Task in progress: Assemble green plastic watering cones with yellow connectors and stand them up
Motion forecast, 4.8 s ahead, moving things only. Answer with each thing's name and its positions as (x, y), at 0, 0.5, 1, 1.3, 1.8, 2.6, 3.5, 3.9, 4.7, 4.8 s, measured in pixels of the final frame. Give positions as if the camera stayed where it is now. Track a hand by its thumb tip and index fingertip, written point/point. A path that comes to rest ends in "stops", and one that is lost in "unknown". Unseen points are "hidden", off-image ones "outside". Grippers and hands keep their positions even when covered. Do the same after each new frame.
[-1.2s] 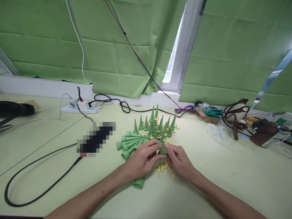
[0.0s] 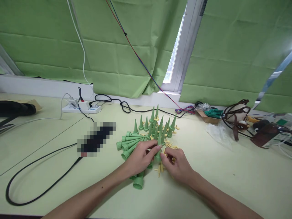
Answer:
yellow plastic connector: (164, 155) (163, 156) (163, 158) (163, 157) (162, 153) (165, 146) (167, 141) hidden hidden hidden
left hand: (161, 146)/(154, 156) (161, 148)/(153, 157) (162, 149)/(153, 158) (162, 147)/(157, 158) (160, 144)/(157, 150) (158, 148)/(157, 149) (158, 143)/(154, 147) (162, 156)/(156, 164) (163, 162)/(156, 169) (163, 162)/(156, 169)
right hand: (162, 154)/(172, 162) (161, 158)/(172, 165) (162, 160)/(171, 166) (161, 158)/(172, 164) (162, 155)/(173, 163) (165, 146)/(174, 157) (168, 143)/(169, 148) (168, 146)/(162, 144) (167, 149)/(161, 151) (167, 149)/(162, 151)

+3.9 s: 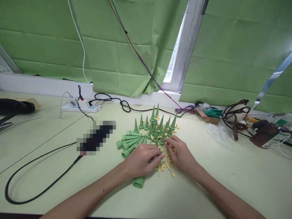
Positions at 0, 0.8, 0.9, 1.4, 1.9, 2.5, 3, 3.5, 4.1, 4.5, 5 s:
yellow plastic connector: hidden (161, 150) (161, 150) (162, 148) (166, 141) (163, 147) (162, 146) (164, 144) (166, 142) (167, 141) (163, 142)
left hand: (163, 155)/(156, 163) (163, 161)/(156, 168) (163, 161)/(156, 168) (164, 164)/(156, 169) (161, 149)/(158, 155) (159, 145)/(158, 153) (160, 144)/(159, 151) (155, 137)/(152, 148) (159, 149)/(157, 152) (158, 148)/(153, 152) (156, 140)/(151, 146)
right hand: (168, 145)/(162, 144) (167, 148)/(161, 150) (167, 148)/(162, 150) (167, 148)/(165, 150) (168, 143)/(166, 144) (165, 148)/(162, 146) (167, 147)/(164, 147) (169, 145)/(166, 145) (170, 143)/(166, 144) stops

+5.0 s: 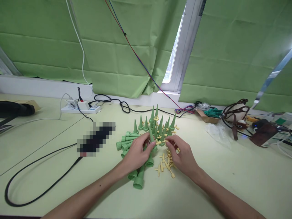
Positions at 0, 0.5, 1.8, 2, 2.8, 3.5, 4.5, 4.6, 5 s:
left hand: (155, 141)/(150, 147) (158, 143)/(154, 147) (161, 146)/(159, 149) (160, 145)/(159, 148) stops
right hand: (168, 142)/(165, 143) (166, 144)/(162, 146) (164, 144)/(171, 156) (164, 145)/(167, 154) (163, 146)/(166, 154) (164, 147)/(162, 149) (163, 147)/(164, 153) (163, 147)/(163, 152) (163, 148)/(161, 149)

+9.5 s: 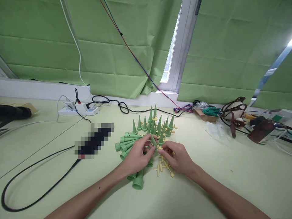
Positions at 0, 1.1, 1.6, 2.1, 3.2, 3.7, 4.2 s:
green plastic watering cone: (154, 144) (155, 147) (155, 147) (155, 147) (155, 147) (157, 147) (164, 139)
yellow plastic connector: (160, 148) (158, 155) (158, 157) (158, 157) (158, 156) (159, 150) hidden
left hand: (157, 146)/(159, 143) (160, 144)/(161, 141) (159, 145)/(159, 146) (160, 145)/(160, 147) (158, 145)/(158, 147) (158, 146)/(160, 152) (156, 144)/(160, 138)
right hand: (160, 150)/(163, 154) (157, 159)/(159, 157) (157, 159)/(159, 158) (158, 159)/(159, 159) (156, 160)/(158, 156) (158, 151)/(159, 151) (165, 142)/(167, 146)

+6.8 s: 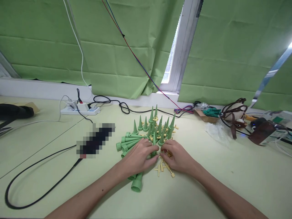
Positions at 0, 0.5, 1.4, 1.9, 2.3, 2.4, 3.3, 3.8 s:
green plastic watering cone: (154, 147) (154, 149) (150, 152) (148, 155) hidden hidden hidden (154, 145)
yellow plastic connector: hidden hidden (162, 151) (163, 145) (160, 148) (160, 148) (159, 147) (161, 144)
left hand: (158, 155)/(159, 154) (154, 152)/(156, 151) (157, 151)/(161, 146) (159, 151)/(159, 150) (159, 153)/(160, 153) (159, 151)/(159, 154) (157, 148)/(159, 149) (155, 147)/(154, 145)
right hand: (163, 154)/(163, 155) (161, 156)/(163, 157) (162, 152)/(163, 153) (164, 144)/(164, 146) (163, 146)/(163, 150) (162, 147)/(163, 150) (163, 146)/(163, 151) (164, 144)/(165, 150)

